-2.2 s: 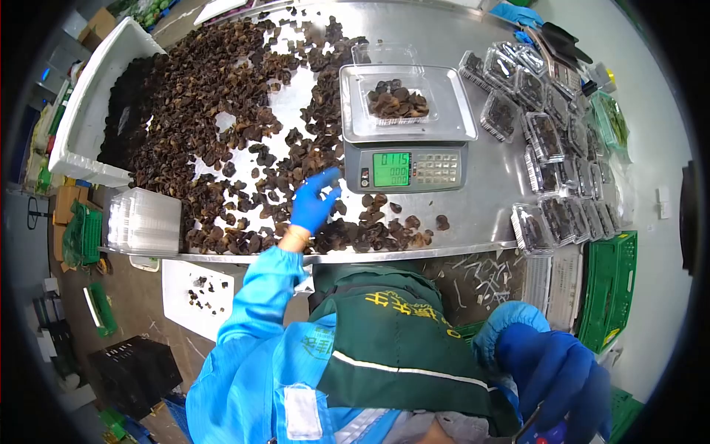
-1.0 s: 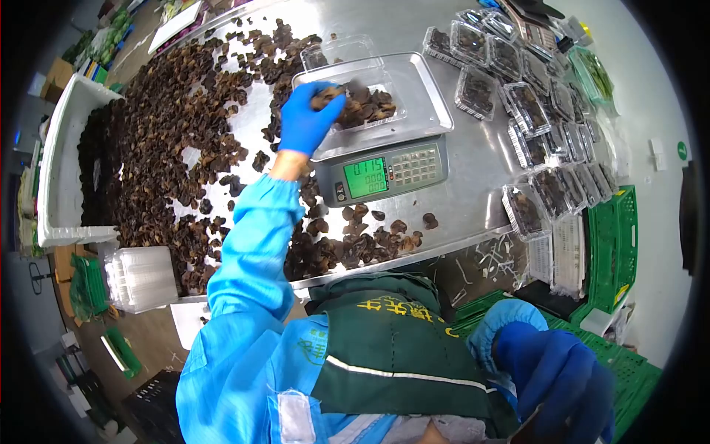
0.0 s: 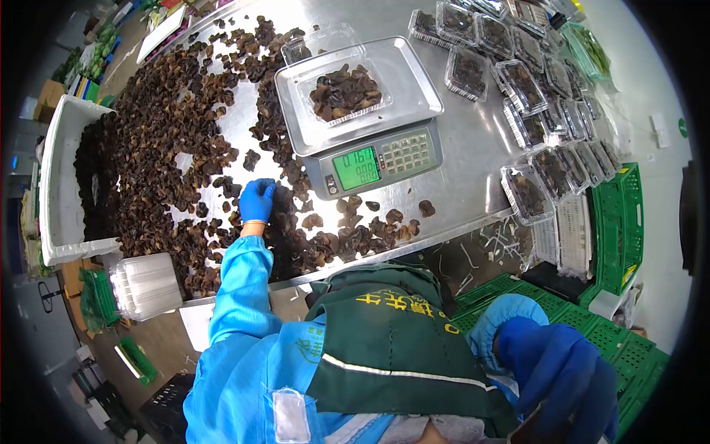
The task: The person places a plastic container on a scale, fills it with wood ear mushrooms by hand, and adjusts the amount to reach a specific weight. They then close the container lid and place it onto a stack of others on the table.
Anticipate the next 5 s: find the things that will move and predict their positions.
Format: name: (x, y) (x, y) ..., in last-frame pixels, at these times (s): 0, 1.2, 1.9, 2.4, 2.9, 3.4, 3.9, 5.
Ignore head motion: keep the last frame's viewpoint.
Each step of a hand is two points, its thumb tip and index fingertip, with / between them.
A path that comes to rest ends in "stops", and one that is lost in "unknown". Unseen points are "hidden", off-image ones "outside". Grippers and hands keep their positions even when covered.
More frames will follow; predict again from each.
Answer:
wood ear mushroom piece: hidden hidden (294, 176) (307, 129) hidden hidden hidden hidden
left hand: (272, 186)/(268, 182) (295, 104)/(290, 85) (289, 187)/(284, 177) (301, 124)/(302, 111) (292, 100)/(285, 83) (285, 181)/(281, 176) (269, 172)/(266, 170) (289, 181)/(281, 168)

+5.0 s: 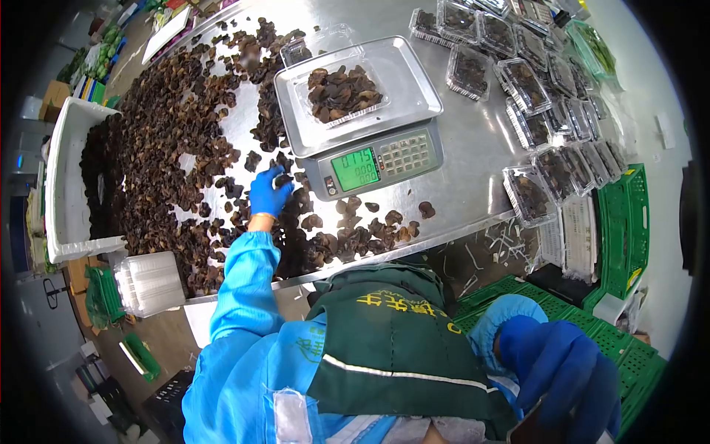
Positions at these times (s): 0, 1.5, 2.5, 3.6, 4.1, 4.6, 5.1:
left hand: (288, 182)/(281, 170) (263, 70)/(259, 62) (315, 111)/(296, 104) (363, 111)/(378, 113) (371, 99)/(386, 103) (268, 145)/(279, 135) (271, 123)/(277, 116)

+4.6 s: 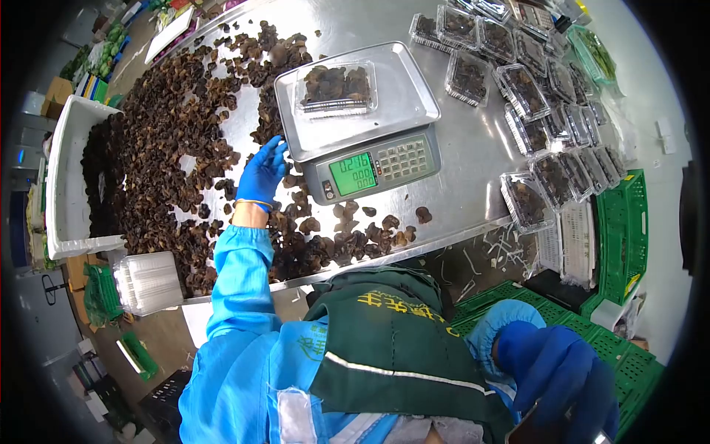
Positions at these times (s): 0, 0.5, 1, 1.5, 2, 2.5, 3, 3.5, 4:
clear plastic clamshell container: (336, 89) (336, 89) (341, 90) (518, 44) (538, 48) stops
clear plastic clamshell container: hidden hidden hidden hidden hidden (125, 286) (108, 274) (324, 93) (337, 109)
left hand: (267, 149)/(278, 139) (270, 127)/(277, 120) (311, 99)/(315, 99) (499, 47)/(501, 50) (173, 161)/(164, 151) (136, 286)/(132, 283) (124, 275)/(117, 273) (308, 126)/(316, 109) (184, 161)/(158, 165)
right hand: (568, 435)/outside (577, 443)/outside (601, 428)/(602, 430) (629, 382)/(637, 380) (601, 375)/(614, 394) (569, 420)/outside outside (530, 412)/outside (417, 302)/(369, 342)

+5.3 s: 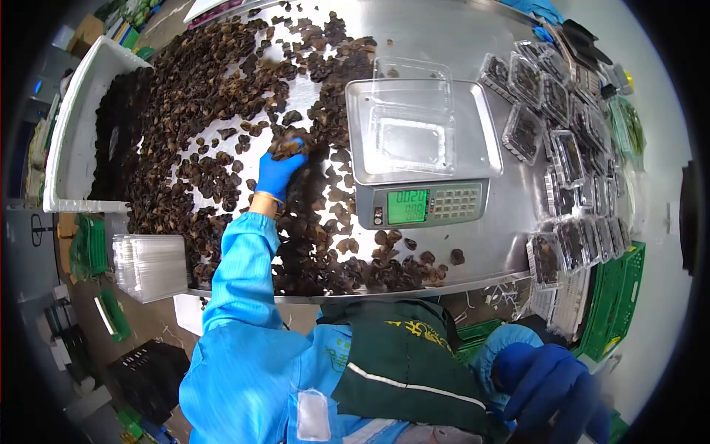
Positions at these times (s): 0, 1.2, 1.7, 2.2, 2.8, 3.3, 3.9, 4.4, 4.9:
handful of wood ear mushrooms: (290, 143) (410, 138) stops
wood ear mushroom piece: hidden (425, 79) (425, 79) (425, 79) (425, 79) (425, 79) (425, 79) (425, 79) (406, 77)
left hand: (302, 157)/(298, 142) (306, 187)/(302, 170) (396, 153)/(401, 139) (430, 144)/(440, 135) (377, 148)/(377, 124) (412, 142)/(412, 131) (395, 123)/(396, 115) (369, 145)/(359, 134) (399, 80)/(392, 74)
right hand: (558, 428)/outside outside (561, 443)/outside outside (565, 435)/outside (582, 420)/(594, 437) (588, 409)/(600, 424) (588, 405)/(607, 417) (591, 392)/(607, 407)

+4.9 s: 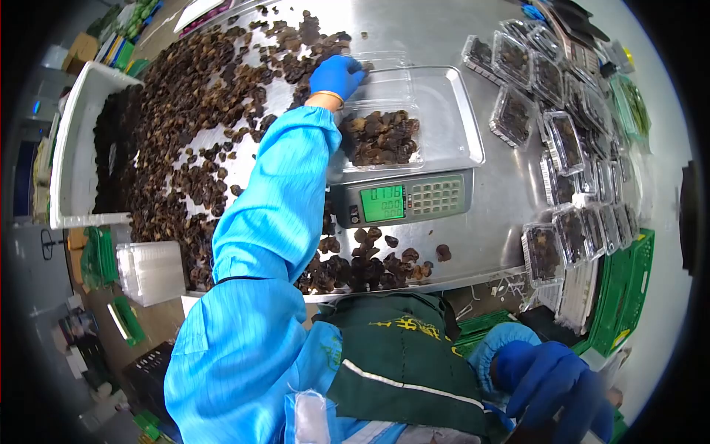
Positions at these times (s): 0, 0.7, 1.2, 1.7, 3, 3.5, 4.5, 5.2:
wood ear mushroom piece: (364, 70) (223, 306) hidden hidden hidden hidden hidden hidden
wood ear mushroom piece: hidden hidden hidden hidden (286, 159) (317, 124) hidden hidden
left hand: (363, 74)/(356, 68) (234, 300)/(228, 289) (200, 302)/(194, 298) (263, 213)/(258, 208) (302, 160)/(297, 145) (336, 127)/(331, 111) (287, 164)/(290, 152) (312, 121)/(315, 109)
right hand: (554, 433)/outside (465, 434)/outside outside outside outside outside outside outside

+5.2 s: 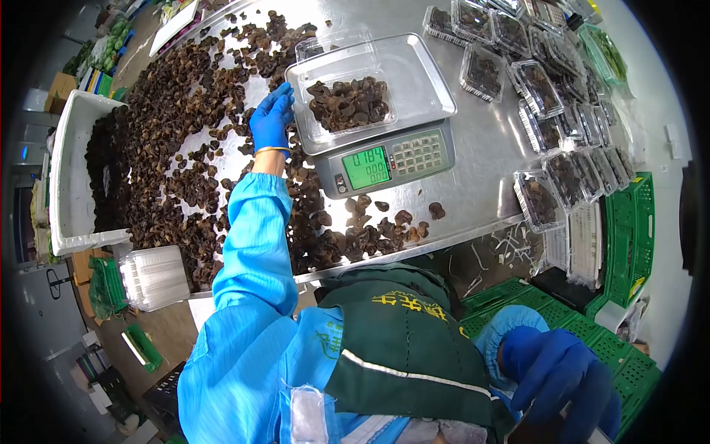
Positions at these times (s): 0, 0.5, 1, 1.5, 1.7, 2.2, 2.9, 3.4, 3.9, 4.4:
clear plastic clamshell container: (348, 103) (348, 103) (349, 105) (349, 101) (350, 96) (351, 96) (351, 95) (351, 95) (351, 95) (368, 98)
handful of wood ear mushrooms: (348, 103) (348, 103) (348, 103) (349, 99) (350, 94) (351, 94) (352, 92) (352, 92) (352, 92) (373, 95)
left hand: (284, 97)/(286, 87) (284, 75)/(280, 70) (302, 78)/(294, 69) (313, 130)/(315, 118) (308, 120)/(308, 114) (389, 120)/(401, 117) (323, 149)/(328, 140) (280, 189)/(270, 175) (291, 117)/(279, 101) (336, 105)/(337, 103)
right hand: (549, 437)/outside (564, 433)/outside (556, 433)/outside (576, 425)/outside (572, 428)/outside (563, 430)/outside (565, 433)/outside (580, 433)/outside unknown

